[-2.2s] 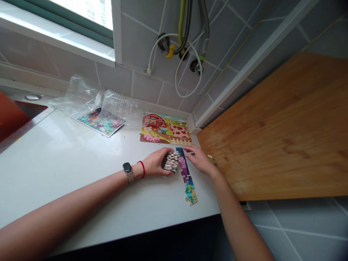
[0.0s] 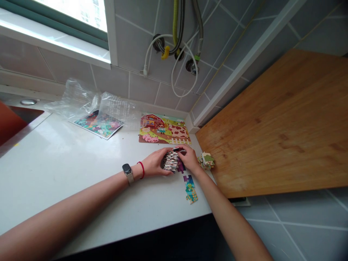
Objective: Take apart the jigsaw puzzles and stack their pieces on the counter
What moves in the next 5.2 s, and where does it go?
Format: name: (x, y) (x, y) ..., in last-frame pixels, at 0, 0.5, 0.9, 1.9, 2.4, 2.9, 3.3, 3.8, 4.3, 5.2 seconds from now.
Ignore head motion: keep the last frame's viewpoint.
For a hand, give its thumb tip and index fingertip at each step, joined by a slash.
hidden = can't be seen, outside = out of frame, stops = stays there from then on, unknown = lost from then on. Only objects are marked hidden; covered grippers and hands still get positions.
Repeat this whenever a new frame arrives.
purple puzzle piece: (181, 167) (181, 167) (181, 167) (181, 167) (181, 167) (182, 165) (180, 152) (181, 152) (181, 154) hidden
teal and purple puzzle piece: (189, 181) (189, 181) (189, 181) (189, 181) (189, 181) (189, 181) (189, 181) (189, 181) (189, 181) (188, 173)
right hand: (177, 152)/(174, 148) (176, 151)/(174, 151) (177, 152)/(172, 146) (177, 151)/(174, 149) (179, 156)/(175, 149) (182, 166)/(181, 160) (176, 151)/(175, 150) (176, 151)/(176, 149) (177, 153)/(176, 150) (187, 171)/(188, 169)

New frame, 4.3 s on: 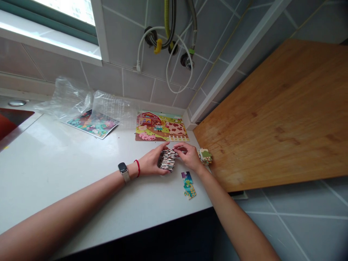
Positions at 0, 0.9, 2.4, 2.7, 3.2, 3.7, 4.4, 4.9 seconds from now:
stack of dark blue puzzle pieces: (167, 159) (167, 161) (168, 161) (168, 160) (168, 161) (168, 159) (188, 146) (201, 139)
teal and purple puzzle piece: (186, 178) (186, 170) hidden hidden hidden hidden hidden hidden
teal and yellow puzzle piece: (190, 191) (190, 191) (190, 190) (192, 190) (177, 151) (175, 150) hidden hidden
left hand: (168, 172)/(171, 144) (168, 174)/(172, 151) (167, 174)/(172, 151) (168, 174)/(172, 151) (168, 174)/(172, 151) (168, 171)/(171, 146) unknown
right hand: (174, 150)/(173, 148) (185, 168)/(185, 165) (191, 194)/(189, 186) (192, 201)/(190, 186) (178, 150)/(176, 148) (174, 148)/(172, 147) (190, 153)/(189, 149) (185, 158)/(183, 156)

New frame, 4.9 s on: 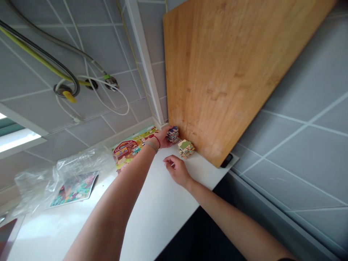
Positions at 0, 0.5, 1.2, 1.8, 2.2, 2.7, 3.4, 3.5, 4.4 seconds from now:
stack of dark blue puzzle pieces: (173, 135) (166, 157) (200, 164) (197, 161) (196, 161) (197, 158) stops
left hand: (174, 126)/(175, 132) (167, 148)/(170, 154) unknown
right hand: (166, 163)/(163, 163) (174, 172)/(177, 160) (202, 166)/(204, 155) (199, 165)/(200, 153) (198, 164)/(199, 151) (204, 157)/(200, 151) (206, 160)/(203, 150) (207, 162)/(205, 150) (199, 171)/(197, 159)

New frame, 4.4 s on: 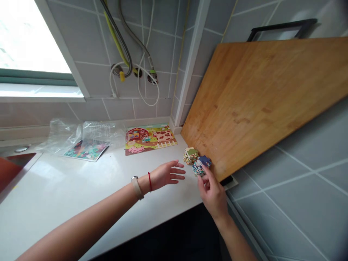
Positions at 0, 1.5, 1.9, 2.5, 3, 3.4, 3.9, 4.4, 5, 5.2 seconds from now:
farm picture jigsaw puzzle: (151, 139) (146, 139) (137, 148) (132, 178) (136, 178) (139, 186) (135, 186) stops
left hand: (179, 160)/(182, 167) (112, 137)/(118, 139) (103, 150)/(109, 151) (86, 228)/(101, 208) (99, 241)/(110, 216) outside/(118, 231) (102, 169)/(103, 161) (105, 173)/(105, 163) (101, 170)/(101, 166) (99, 171)/(100, 170)
right hand: (199, 178)/(201, 167) (165, 138)/(169, 138) (157, 153)/(163, 147) (161, 187)/(167, 179) (165, 188)/(169, 181) (174, 193)/(177, 186) (145, 181)/(146, 174) (113, 169)/(110, 163) stops

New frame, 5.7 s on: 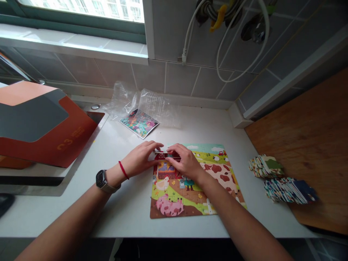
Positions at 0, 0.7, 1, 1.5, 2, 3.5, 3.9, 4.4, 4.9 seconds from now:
small bunch of farm puzzle pieces: (162, 152) (162, 151) (161, 153) (160, 156) (161, 157) (164, 177) (159, 172) stops
left hand: (161, 161)/(164, 148) (160, 160)/(159, 154) (160, 161)/(158, 153) (157, 164)/(162, 153) (157, 166)/(160, 152) (156, 170)/(159, 166) (153, 163)/(159, 161) (156, 184)/(155, 169) (156, 184)/(154, 171)
right hand: (168, 157)/(165, 152) (167, 153)/(164, 151) (167, 155)/(164, 149) (165, 158)/(161, 152) (164, 158)/(163, 155) (167, 177)/(168, 173) (162, 171)/(163, 168) (160, 172)/(162, 167) (160, 169)/(162, 164)

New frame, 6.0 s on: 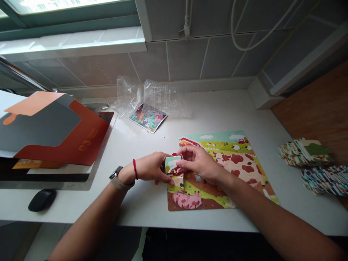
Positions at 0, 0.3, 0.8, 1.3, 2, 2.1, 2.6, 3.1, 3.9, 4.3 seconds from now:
small bunch of farm puzzle pieces: (173, 165) (174, 165) (173, 165) (175, 177) (176, 180) (176, 178) (189, 212) (181, 152) (192, 140) (192, 140)
left hand: (174, 186)/(172, 173) (173, 186)/(171, 174) (172, 185)/(170, 177) (169, 183)/(174, 179) (172, 213)/(168, 187) (176, 216)/(170, 191) (177, 209)/(167, 200) (179, 160)/(167, 156) (192, 148)/(189, 134) (190, 146)/(187, 139)
right hand: (176, 164)/(178, 157) (176, 165)/(177, 157) (176, 164)/(177, 157) (180, 176)/(178, 170) (177, 178)/(175, 171) (177, 175)/(174, 169) (206, 224)/(184, 208) (185, 149)/(182, 141) (199, 139)/(190, 131) (198, 141)/(188, 128)

